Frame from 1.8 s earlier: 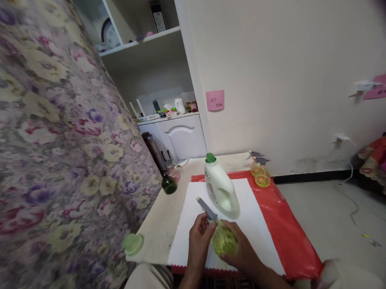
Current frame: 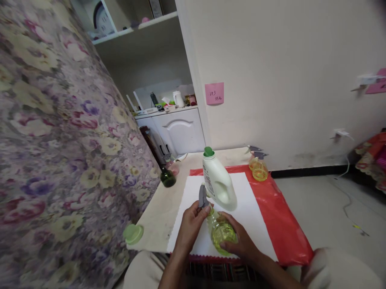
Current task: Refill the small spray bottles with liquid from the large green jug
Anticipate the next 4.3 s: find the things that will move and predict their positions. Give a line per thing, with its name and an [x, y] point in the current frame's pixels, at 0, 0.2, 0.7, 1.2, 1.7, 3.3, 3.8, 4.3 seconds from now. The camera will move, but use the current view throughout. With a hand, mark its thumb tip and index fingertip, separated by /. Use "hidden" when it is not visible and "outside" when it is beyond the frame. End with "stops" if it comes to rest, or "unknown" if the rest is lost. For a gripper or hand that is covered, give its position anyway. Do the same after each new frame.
yellow-green spray bottle: [223, 235] [223, 236] [222, 233] [222, 232] [223, 241] [229, 246] [221, 232] [225, 241]
grey trigger spray head: [203, 198] [203, 198] [202, 200] [201, 201] [201, 201] [200, 206] [193, 205] [201, 206]
left hand: [211, 207]/[213, 205] [211, 208]/[213, 205] [210, 210]/[212, 206] [210, 210]/[212, 206] [209, 212]/[213, 208] [210, 214]/[215, 214] [203, 212]/[207, 209] [211, 215]/[216, 212]
right hand: [222, 246]/[220, 214] [223, 245]/[220, 213] [221, 246]/[221, 214] [221, 245]/[221, 214] [224, 249]/[219, 220] [224, 219]/[209, 224] [227, 223]/[217, 227] [225, 219]/[210, 231]

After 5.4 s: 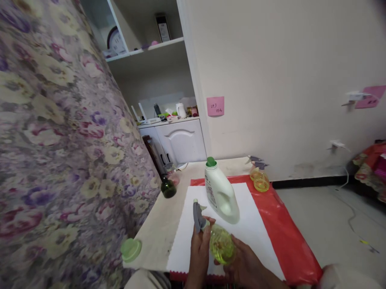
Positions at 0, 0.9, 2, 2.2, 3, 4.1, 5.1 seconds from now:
yellow-green spray bottle: [221, 245] [225, 244] [222, 241] [219, 242] [222, 239] [223, 236] [220, 236]
grey trigger spray head: [198, 217] [205, 218] [212, 217] [209, 219] [212, 217] [215, 214] [216, 214]
left hand: [208, 225]/[211, 219] [215, 227]/[217, 222] [222, 228]/[219, 220] [218, 227]/[216, 219] [219, 227]/[220, 220] [225, 232]/[219, 217] [210, 236]/[212, 227]
right hand: [229, 234]/[217, 246] [230, 227]/[217, 245] [217, 255]/[217, 225] [215, 255]/[216, 225] [218, 258]/[216, 219] [228, 255]/[225, 220] [214, 244]/[221, 220]

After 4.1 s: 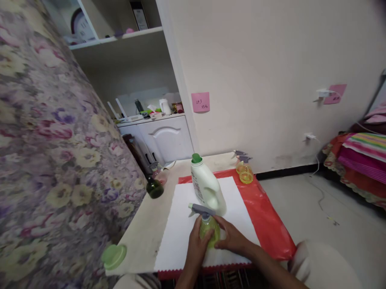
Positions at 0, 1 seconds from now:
left hand: [211, 227]/[206, 213] [197, 233]/[199, 224]
right hand: [214, 249]/[212, 215] [201, 240]/[208, 216]

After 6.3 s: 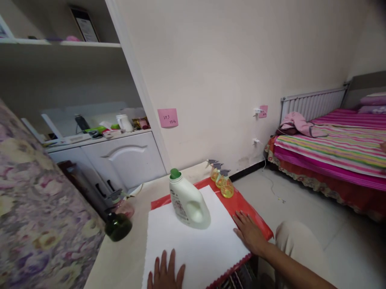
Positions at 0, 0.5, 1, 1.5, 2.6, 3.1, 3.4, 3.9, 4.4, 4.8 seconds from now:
dark green round bottle: [118, 226] [118, 226] [118, 226] [118, 226] [118, 226] [128, 235] [136, 241] [194, 263] [203, 269] [206, 274]
black pump head with tube: [110, 213] [110, 213] [110, 213] [110, 213] [110, 213] [117, 221] [123, 227] [179, 245] [187, 242] [190, 242]
left hand: [177, 268]/[172, 252] [177, 268]/[172, 252] [177, 269]/[170, 253] [179, 270]/[171, 253] [126, 241]/[114, 238] unknown
right hand: [234, 229]/[233, 216] [231, 244]/[228, 226] [234, 251]/[229, 231] [235, 256]/[230, 235] [223, 262]/[217, 242] unknown

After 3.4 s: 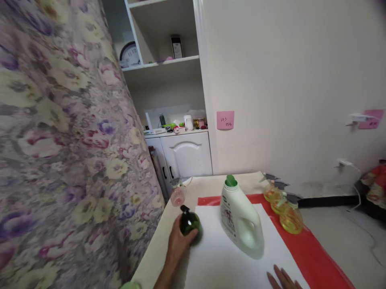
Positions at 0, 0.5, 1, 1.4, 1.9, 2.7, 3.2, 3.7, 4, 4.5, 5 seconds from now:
dark green round bottle: [191, 227] outside outside outside outside outside outside outside outside outside outside
black pump head with tube: [185, 211] [243, 265] [267, 280] [273, 284] outside outside outside outside outside outside outside
left hand: [194, 228]/[183, 214] outside/[233, 260] [252, 288]/[253, 269] outside/[257, 278] outside/[255, 276] outside/[257, 278] unknown

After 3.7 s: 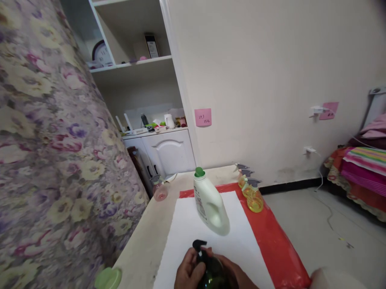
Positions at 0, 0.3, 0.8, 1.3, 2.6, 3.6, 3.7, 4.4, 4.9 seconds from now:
dark green round bottle: [215, 275] [215, 278] outside outside [215, 279] [194, 249] stops
black pump head with tube: [200, 246] [199, 248] [199, 247] [197, 250] [152, 235] [171, 239] stops
left hand: [204, 261]/[204, 249] [204, 261]/[205, 246] [210, 263]/[204, 251] [207, 263]/[205, 252] [156, 236]/[157, 228] [178, 237]/[172, 248] [177, 238]/[173, 248] [175, 241]/[173, 244] [171, 243]/[173, 245]
right hand: outside/[205, 256] outside/[208, 256] outside/[209, 258] outside/[209, 259] outside/[215, 253] [197, 269]/[204, 235] [198, 269]/[204, 235] [220, 217]/[227, 208] [208, 205]/[214, 206]

